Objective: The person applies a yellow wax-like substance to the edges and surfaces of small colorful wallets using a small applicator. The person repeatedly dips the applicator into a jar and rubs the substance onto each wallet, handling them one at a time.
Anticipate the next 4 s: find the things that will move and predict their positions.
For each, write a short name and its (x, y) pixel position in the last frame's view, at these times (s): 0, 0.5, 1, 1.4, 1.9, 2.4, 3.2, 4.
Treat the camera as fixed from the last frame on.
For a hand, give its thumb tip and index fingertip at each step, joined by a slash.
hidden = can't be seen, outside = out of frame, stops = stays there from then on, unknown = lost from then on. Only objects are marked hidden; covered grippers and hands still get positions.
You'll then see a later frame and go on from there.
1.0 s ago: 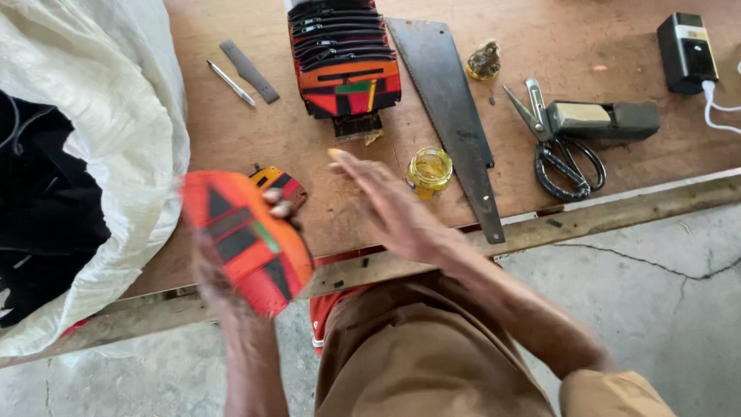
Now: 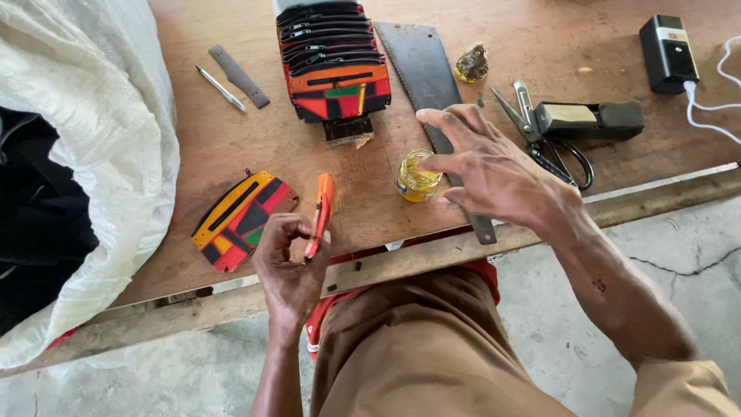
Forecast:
orange and red patchwork wallet: (321, 215) (309, 223) (351, 218) (366, 224) (373, 226) (369, 225) (364, 219) (364, 217)
left hand: (321, 231)/(309, 228) (318, 227)/(301, 221) (355, 224)/(351, 177) (360, 228)/(367, 177) (375, 230)/(372, 180) (370, 226)/(366, 179) (356, 237)/(353, 173) (357, 227)/(352, 174)
right hand: (444, 208)/(418, 170) (445, 200)/(421, 184) (455, 209)/(437, 175) (449, 250)/(448, 173) (423, 286)/(400, 188) (411, 285)/(381, 235) (400, 274)/(369, 257) (401, 283)/(386, 247)

